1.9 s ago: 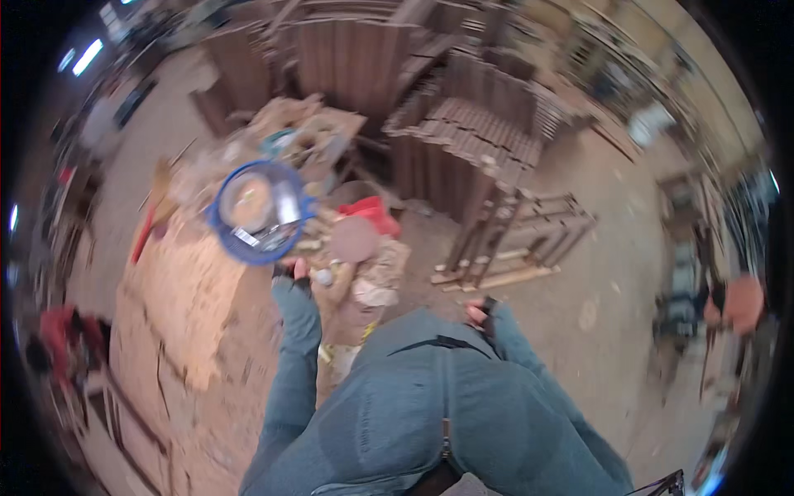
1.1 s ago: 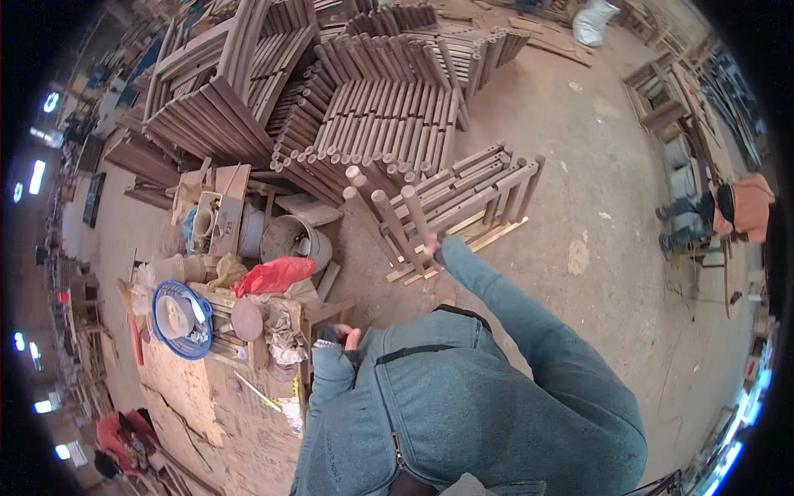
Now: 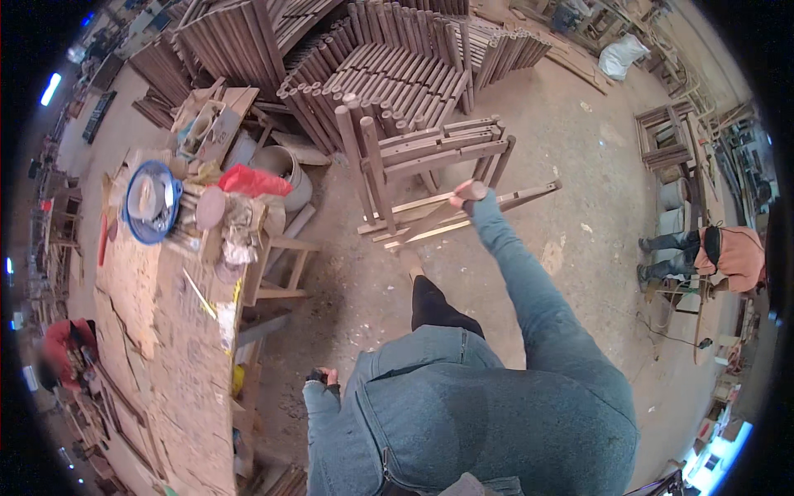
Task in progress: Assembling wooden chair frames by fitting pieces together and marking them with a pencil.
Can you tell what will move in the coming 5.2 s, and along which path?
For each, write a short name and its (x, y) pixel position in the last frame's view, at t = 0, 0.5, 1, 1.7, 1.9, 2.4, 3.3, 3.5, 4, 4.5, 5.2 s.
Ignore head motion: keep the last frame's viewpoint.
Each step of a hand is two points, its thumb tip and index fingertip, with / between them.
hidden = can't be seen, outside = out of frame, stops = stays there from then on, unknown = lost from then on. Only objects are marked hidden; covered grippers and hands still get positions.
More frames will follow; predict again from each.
wooden chair side frame: (502, 205) (434, 300) (483, 343) (485, 353) (490, 354) (420, 403) (223, 418) (215, 408) (227, 405) (221, 416) (221, 416)
left hand: (332, 370)/(330, 375) (395, 346)/(375, 330) (470, 411)/(459, 404) (548, 479)/(538, 487) outside outside outside outside (249, 482)/(247, 477) (257, 473)/(254, 467) (254, 478)/(256, 467)
right hand: (453, 198)/(460, 193) (405, 330)/(410, 312) (511, 281)/(500, 268) (561, 350)/(562, 353) (563, 344)/(566, 346) (565, 299)/(574, 299) (166, 308)/(163, 286) (155, 316)/(153, 297) (184, 309)/(185, 297) (187, 281)/(198, 274) (172, 282)/(173, 273)

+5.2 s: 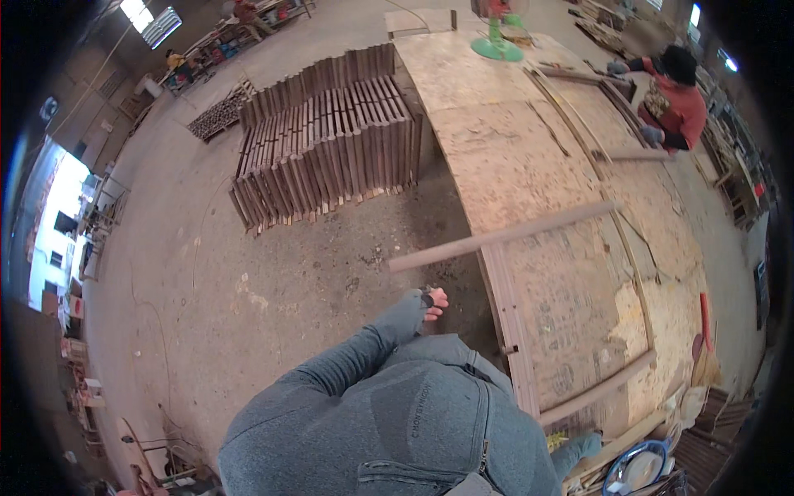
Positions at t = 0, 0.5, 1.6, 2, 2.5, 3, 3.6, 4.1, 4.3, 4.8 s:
thin pointed pencil-like tool: hidden hidden (432, 265) (435, 265) (438, 272) (440, 276) (439, 273) (439, 275) (459, 273) (460, 292)
left hand: (438, 290)/(443, 295) (460, 262)/(471, 278) (419, 241)/(419, 251) (425, 242)/(424, 251) (424, 241)/(421, 249) (427, 242)/(423, 248) (427, 245)/(423, 250) (430, 246)/(427, 251) (431, 244)/(426, 249) (409, 239)/(413, 233)
right hand: (604, 423)/(605, 427) (484, 292)/(486, 292) (430, 280)/(437, 266) (436, 280)/(441, 267) (437, 286)/(442, 273) (439, 290)/(444, 280) (438, 287)/(444, 275) (443, 289)/(448, 276) (453, 289)/(462, 275) (483, 260)/(490, 256)

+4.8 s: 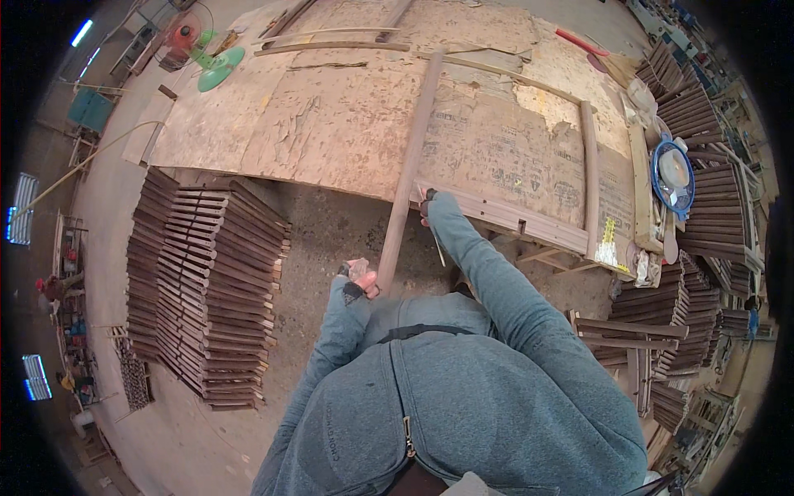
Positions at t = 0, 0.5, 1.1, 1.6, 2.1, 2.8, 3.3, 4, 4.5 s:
thin pointed pencil-like tool: (437, 246) (427, 253) (440, 243) (436, 253) (432, 229) (423, 192) (419, 204) (418, 200) (423, 197)
left hand: (370, 272)/(364, 265) (366, 277)/(361, 270) (366, 273)/(371, 273) (376, 270)/(379, 281) (376, 272)/(378, 288) (376, 276)/(380, 286) (373, 275)/(381, 275) (372, 279)/(379, 280) (367, 277)/(376, 281)

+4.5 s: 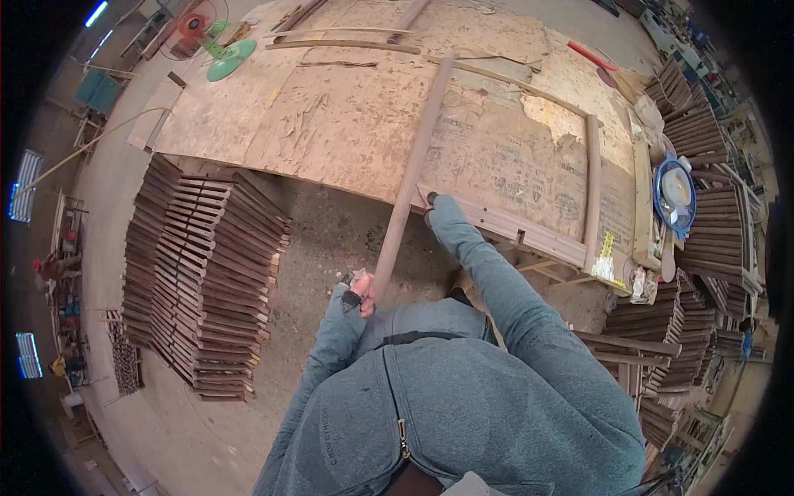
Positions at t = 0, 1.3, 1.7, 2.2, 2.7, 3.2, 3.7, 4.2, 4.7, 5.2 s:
thin pointed pencil-like tool: (424, 201) (576, 283) (574, 281) (575, 275) (572, 282) (571, 283) (572, 286) (575, 282) hidden hidden
small folded piece of sandpaper: (357, 277) (487, 267) hidden hidden hidden hidden hidden hidden hidden hidden
left hand: (363, 278)/(372, 282) (493, 266)/(493, 270) (477, 263)/(482, 269) (478, 221)/(479, 230) (475, 197)/(475, 206) (480, 192)/(481, 202) (479, 201)/(479, 206) (465, 206)/(461, 206) (337, 267)/(335, 269) (357, 279)/(362, 284)
right hand: (427, 211)/(430, 198) (574, 292)/(575, 288) (575, 288)/(575, 289) (573, 283)/(574, 285) (569, 285)/(569, 288) (571, 285)/(568, 289) (569, 285)/(567, 289) (573, 285)/(572, 286) (592, 227)/(599, 232) (601, 218)/(614, 212)

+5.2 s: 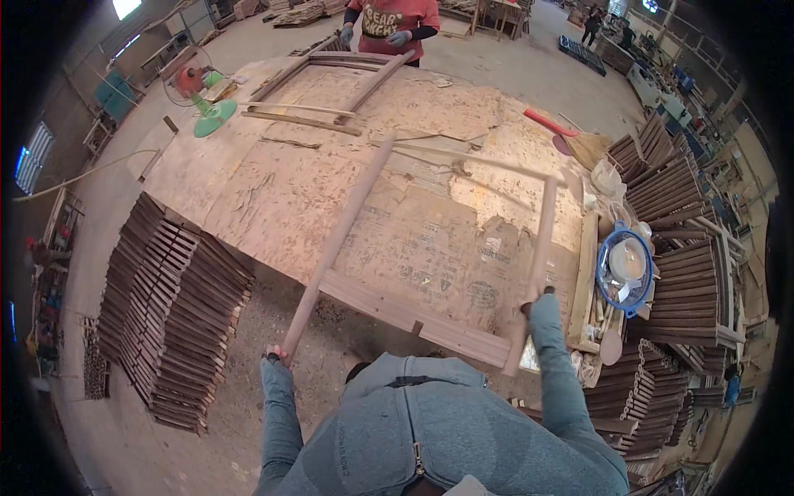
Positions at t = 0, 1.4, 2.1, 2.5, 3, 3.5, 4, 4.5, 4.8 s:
wooden chair side frame: (412, 320) (395, 235) (316, 211) (340, 222) (344, 225) (335, 222) (311, 208) (340, 147) (339, 222)
thin pointed pencil-like tool: hidden hidden hidden (444, 231) (410, 239) (409, 269) (395, 317) (344, 325) (364, 329)
small folded piece of sandpaper: hidden hidden (283, 256) (307, 249) (314, 256) (311, 245) (316, 230) hidden hidden
left hand: (272, 346)/(277, 351) (115, 477)/(92, 453) (305, 251)/(301, 238) (325, 240)/(312, 230) (325, 243)/(318, 236) (326, 235)/(321, 231) (324, 234)/(323, 225) (337, 213)/(328, 204) (305, 181)/(294, 177)
right hand: (522, 304)/(541, 297) (453, 36)/(445, 51) (378, 120)/(375, 124) (426, 226)/(419, 226) (425, 241)/(414, 233) (420, 277)/(414, 272) (398, 320)/(400, 313) (334, 330)/(337, 315) (356, 335)/(358, 326)

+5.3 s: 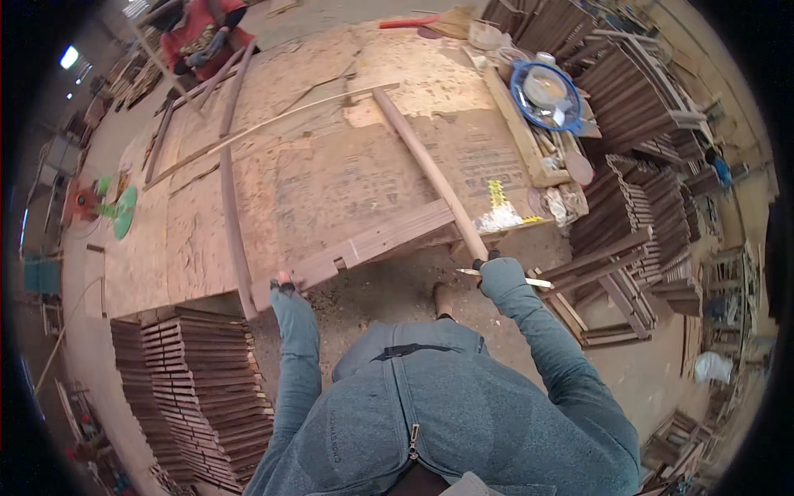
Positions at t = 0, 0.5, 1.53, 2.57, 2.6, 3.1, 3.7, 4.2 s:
wooden chair side frame: (354, 250) (403, 240) (411, 237) stops
thin pointed pencil-like tool: (484, 275) (507, 275) (467, 259) (512, 227) (515, 226) (514, 219) (557, 219) (558, 214)
small folded piece of sandpaper: hidden hidden (439, 259) (423, 256) (422, 255) (412, 262) (407, 266) (411, 270)
left hand: (281, 275)/(291, 279) (334, 258)/(340, 260) (446, 250)/(448, 259) (434, 251)/(435, 258) (432, 250)/(434, 259) (423, 270)/(419, 273) stops
right hand: (482, 278)/(484, 272) (511, 281)/(512, 271) (477, 267)/(468, 254) (512, 238)/(506, 231) (516, 232)/(512, 226) (517, 222)/(514, 217) (514, 218)/(510, 216) (516, 215)/(510, 211)

